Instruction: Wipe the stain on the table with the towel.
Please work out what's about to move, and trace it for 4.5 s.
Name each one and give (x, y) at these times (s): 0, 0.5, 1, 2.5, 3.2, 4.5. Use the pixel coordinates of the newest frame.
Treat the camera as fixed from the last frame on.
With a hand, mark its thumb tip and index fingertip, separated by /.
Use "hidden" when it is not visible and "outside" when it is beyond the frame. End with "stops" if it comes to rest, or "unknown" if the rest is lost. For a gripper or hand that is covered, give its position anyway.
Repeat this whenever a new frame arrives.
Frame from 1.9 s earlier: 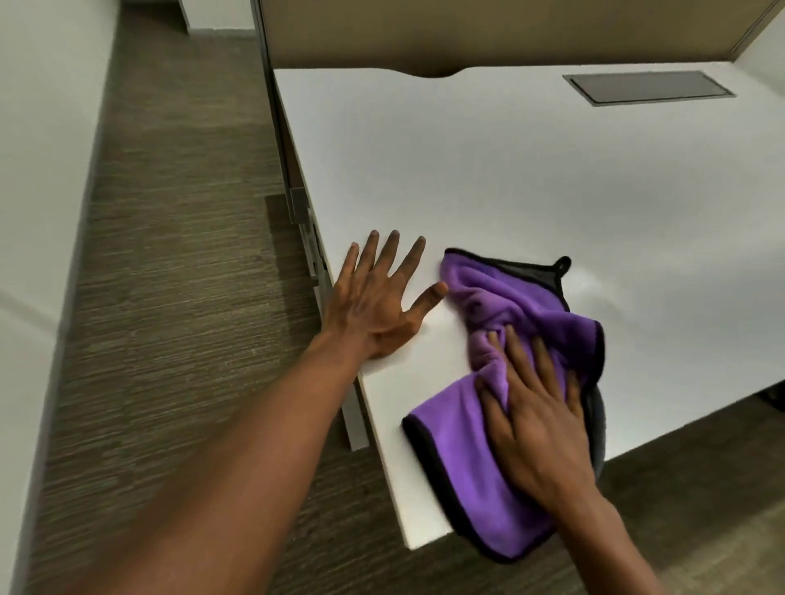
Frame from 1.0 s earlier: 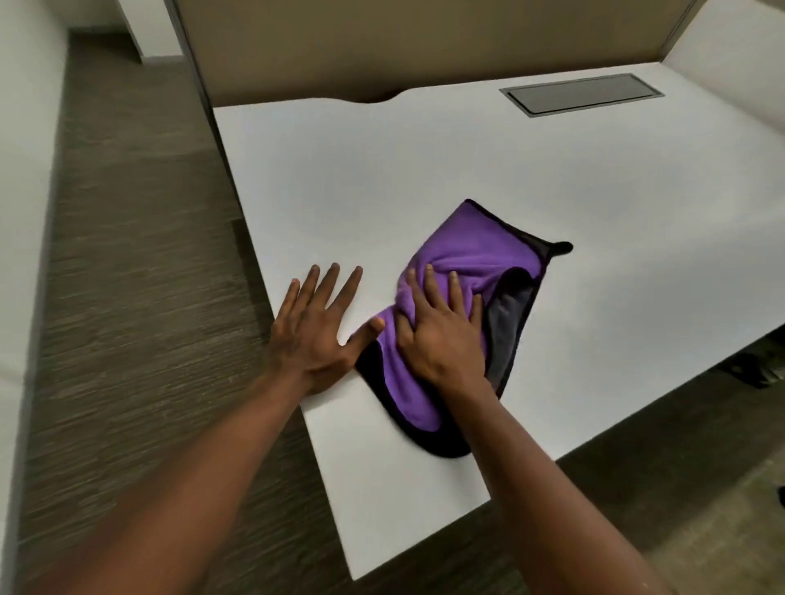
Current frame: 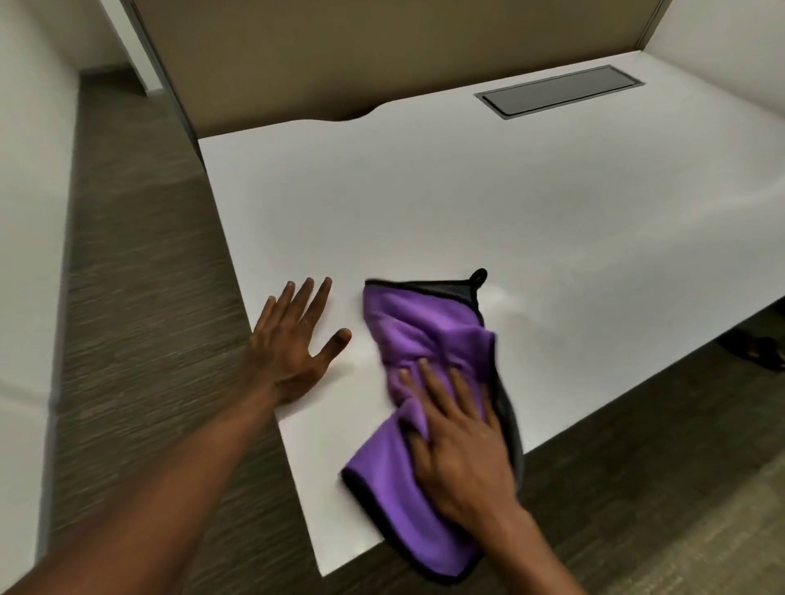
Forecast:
purple towel with black trim: (432, 420) (400, 322) (507, 306) (514, 366) (381, 337) (420, 267)
right hand: (410, 411)/(407, 363) (347, 324)/(351, 289) (484, 291)/(490, 262) (464, 366)/(469, 324) (340, 356)/(331, 316) (373, 283)/(371, 253)

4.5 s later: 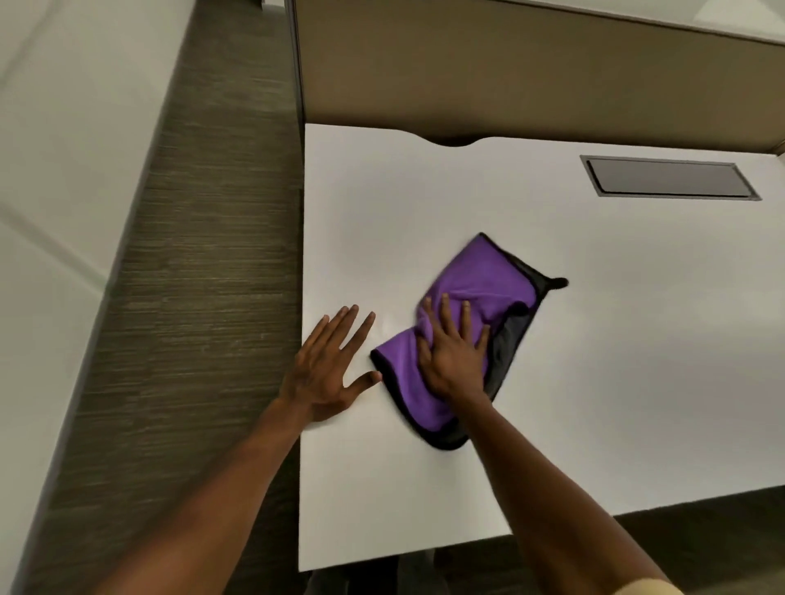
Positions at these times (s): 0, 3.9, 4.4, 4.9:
purple towel with black trim: (462, 337) hidden (316, 524) (311, 548)

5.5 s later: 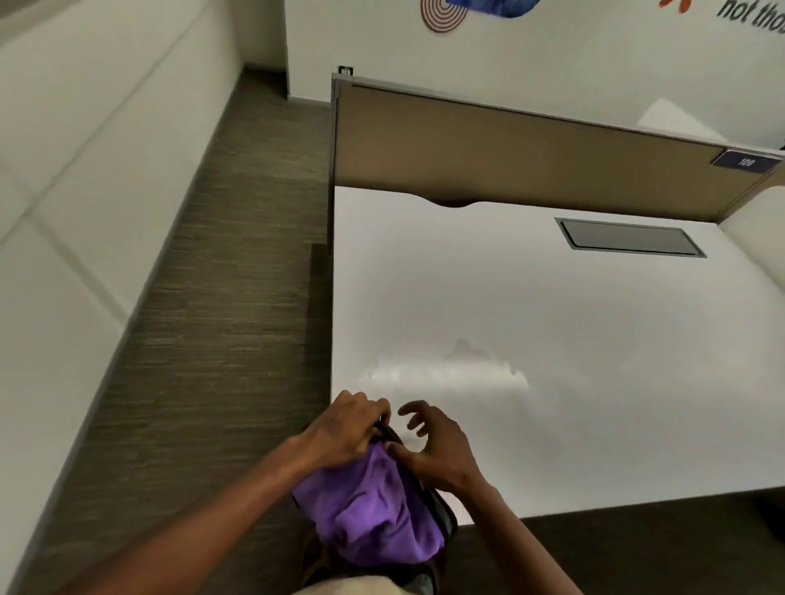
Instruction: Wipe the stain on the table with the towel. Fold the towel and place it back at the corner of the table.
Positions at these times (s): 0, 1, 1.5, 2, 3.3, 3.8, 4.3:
purple towel with black trim: (374, 503) (404, 479) (400, 473) (411, 456) (410, 452) (441, 425) (464, 389)
left hand: (381, 427)/(386, 420) (364, 414)/(357, 405) (355, 397)/(346, 393) (340, 373)/(347, 369) (398, 478)/(360, 439) (402, 418)/(368, 407) (415, 374)/(410, 341)
right hand: (387, 444)/(395, 414) (434, 462)/(440, 435) (466, 454)/(476, 459) (498, 425)/(504, 437) (410, 392)/(422, 395) (467, 359)/(470, 335) (511, 358)/(507, 327)

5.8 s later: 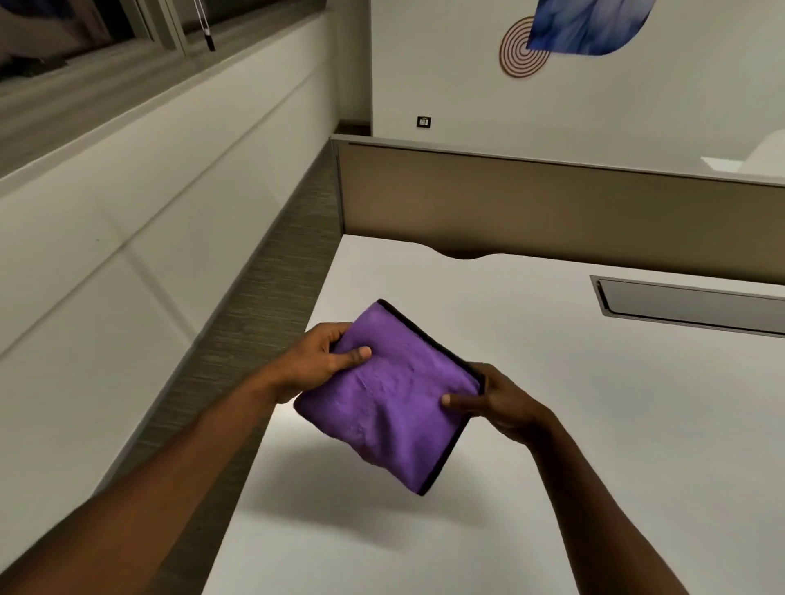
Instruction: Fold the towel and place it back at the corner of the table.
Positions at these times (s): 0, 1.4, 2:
purple towel with black trim: (390, 395) (378, 250) (375, 250)
left hand: (372, 352)/(378, 345) (352, 269)/(356, 259) (332, 267)/(337, 264)
right hand: (441, 404)/(432, 378) (411, 247)/(417, 245) (407, 281)/(404, 272)

